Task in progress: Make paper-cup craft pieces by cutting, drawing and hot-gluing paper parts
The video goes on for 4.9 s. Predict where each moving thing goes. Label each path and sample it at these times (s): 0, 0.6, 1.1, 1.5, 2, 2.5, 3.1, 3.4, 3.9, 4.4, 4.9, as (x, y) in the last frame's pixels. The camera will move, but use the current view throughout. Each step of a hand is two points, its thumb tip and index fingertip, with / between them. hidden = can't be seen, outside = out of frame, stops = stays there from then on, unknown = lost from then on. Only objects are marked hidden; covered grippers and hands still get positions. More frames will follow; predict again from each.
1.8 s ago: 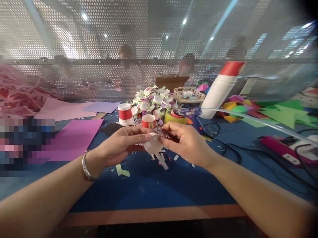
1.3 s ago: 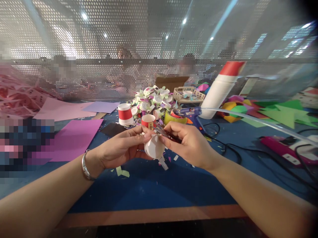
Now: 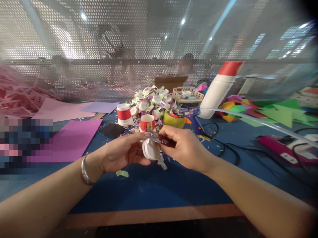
small dark-handled scissors: (161, 139) (163, 135) (167, 134) (166, 135) (165, 141) (163, 131) (158, 135) stops
white paper cup base: (151, 149) (149, 146) (151, 142) (153, 144) (151, 149) (146, 128) (144, 126) (143, 125) (143, 125) (144, 127) (144, 129)
left hand: (150, 136)/(157, 141) (148, 136)/(155, 135) (146, 139)/(152, 135) (147, 151)/(155, 140) (147, 157)/(154, 143) (147, 138)/(149, 120) (147, 135)/(148, 118) (146, 134)/(147, 117) (146, 133)/(148, 118) (148, 136)/(149, 119) (149, 137)/(149, 120)
right hand: (157, 146)/(162, 145) (154, 142)/(159, 141) (156, 144)/(157, 135) (157, 147)/(161, 139) (158, 153)/(159, 143) (160, 138)/(157, 132) (155, 141)/(157, 142) (155, 140)/(157, 143) (155, 140)/(156, 142) (155, 140)/(157, 144) (156, 142)/(158, 146)

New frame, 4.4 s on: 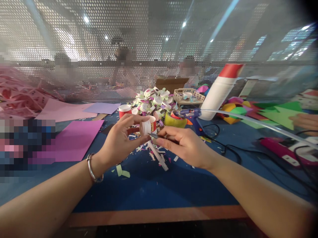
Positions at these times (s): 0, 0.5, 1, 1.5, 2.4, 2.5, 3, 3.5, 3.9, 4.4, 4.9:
white paper cup base: (146, 128) (146, 130) (143, 132) (146, 130) (146, 130) (146, 130) (147, 138) (145, 136) (142, 136) (152, 154) (149, 152)
left hand: (150, 136)/(151, 120) (151, 138)/(151, 121) (147, 139)/(147, 126) (152, 140)/(151, 123) (146, 140)/(155, 120) (146, 139)/(155, 119) (152, 147)/(153, 129) (145, 139)/(154, 127) (146, 139)/(151, 127) (157, 141)/(156, 157) (155, 148)/(152, 152)
right hand: (157, 141)/(159, 144) (157, 142)/(160, 146) (155, 142)/(158, 148) (157, 136)/(161, 142) (158, 137)/(160, 144) (158, 137)/(160, 143) (159, 140)/(163, 146) (158, 141)/(161, 146) (156, 140)/(161, 146) (155, 148)/(158, 142) (154, 149)/(156, 147)

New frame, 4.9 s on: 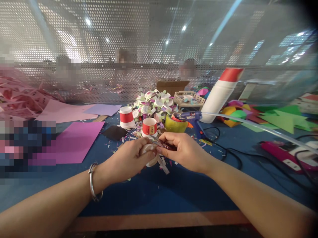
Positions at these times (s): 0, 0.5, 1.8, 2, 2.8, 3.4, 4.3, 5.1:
small dark-handled scissors: (162, 143) (169, 143) (165, 144) (165, 144) (164, 145) (162, 144) (157, 141) (158, 138)
white paper cup base: (150, 155) (152, 158) (152, 144) (152, 145) (151, 151) (151, 154) (149, 153) (152, 151)
left hand: (157, 152)/(153, 155) (162, 154)/(157, 160) (156, 145)/(154, 151) (156, 146)/(155, 149) (159, 148)/(156, 151) (160, 149)/(153, 155) (159, 147)/(156, 150) (160, 143)/(157, 148)
right hand: (155, 152)/(157, 150) (159, 153)/(163, 152) (159, 150)/(168, 152) (159, 150)/(168, 152) (158, 149)/(168, 155) (156, 147)/(166, 156) (155, 145)/(167, 155) (157, 142)/(167, 152)

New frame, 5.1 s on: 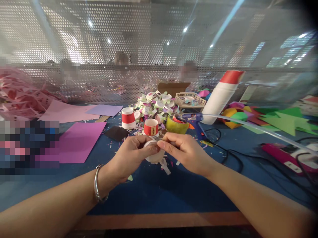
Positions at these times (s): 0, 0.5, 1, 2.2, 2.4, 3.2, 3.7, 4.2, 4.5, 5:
small dark-handled scissors: (160, 139) (166, 135) (168, 138) (169, 140) (168, 140) (161, 149) (158, 154) (167, 146) hidden hidden
white paper cup base: (154, 152) (138, 129) (124, 114) (148, 138) (153, 143) (155, 146) (137, 155) (138, 158) stops
red paper cup with yellow label: (151, 128) (151, 128) (151, 128) (151, 128) (151, 128) (151, 128) (151, 128) (151, 128) (151, 130) (158, 131)
left hand: (162, 144)/(159, 149) (145, 129)/(142, 122) (135, 116)/(127, 110) (151, 148)/(153, 130) (153, 153)/(159, 134) (154, 159)/(157, 150) (139, 152)/(141, 150) (143, 139)/(148, 130) (145, 137)/(147, 128) (149, 134)/(145, 137)
right hand: (158, 143)/(169, 152) (161, 136)/(170, 143) (161, 142)/(172, 147) (164, 142)/(170, 144) (161, 141)/(166, 148) (165, 147)/(172, 154) (162, 165)/(169, 170) (164, 147)/(166, 150) (162, 143)/(167, 149) (165, 135)/(165, 137)

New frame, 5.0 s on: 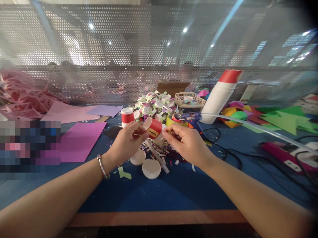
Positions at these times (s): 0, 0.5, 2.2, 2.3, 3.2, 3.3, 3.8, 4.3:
small dark-handled scissors: hidden hidden (173, 154) (173, 154) (173, 154) (173, 154) (158, 143) (158, 136)
red paper cup with yellow label: (155, 130) (156, 126) (224, 79) stops
small brown cardboard piece: hidden hidden hidden hidden (136, 130) (138, 131) (137, 126) (147, 132)
left hand: (148, 133)/(144, 136) (152, 134)/(144, 140) (152, 138)/(150, 129) (152, 138)/(150, 128) (138, 133)/(141, 132) (139, 134)/(142, 134) (139, 128)/(140, 129) (152, 137)/(154, 130)

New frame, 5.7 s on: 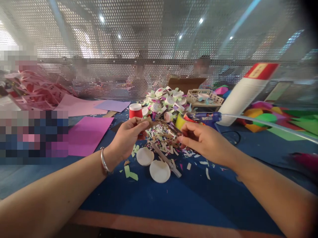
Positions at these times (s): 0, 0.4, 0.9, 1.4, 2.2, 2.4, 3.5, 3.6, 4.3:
small dark-handled scissors: (176, 131) (176, 134) (176, 136) (175, 135) (174, 137) (174, 145) hidden hidden hidden
small brown cardboard piece: (150, 123) (145, 121) (156, 131) (161, 135) (155, 132) (155, 134) (167, 158) (166, 158) (162, 145)
left hand: (149, 121)/(146, 126) (150, 121)/(148, 127) (159, 133)/(155, 134) (165, 135)/(159, 137) (160, 131)/(156, 134) (161, 133)/(158, 136) (179, 149)/(165, 162) (179, 146)/(164, 160) (172, 147)/(167, 153)
right hand: (178, 138)/(185, 140) (174, 137)/(180, 136) (169, 138)/(173, 138) (170, 138)/(171, 139) (169, 143)/(176, 144) (170, 148)/(177, 148) (172, 156)/(182, 166) (173, 153)/(182, 165) (170, 148)/(176, 156)

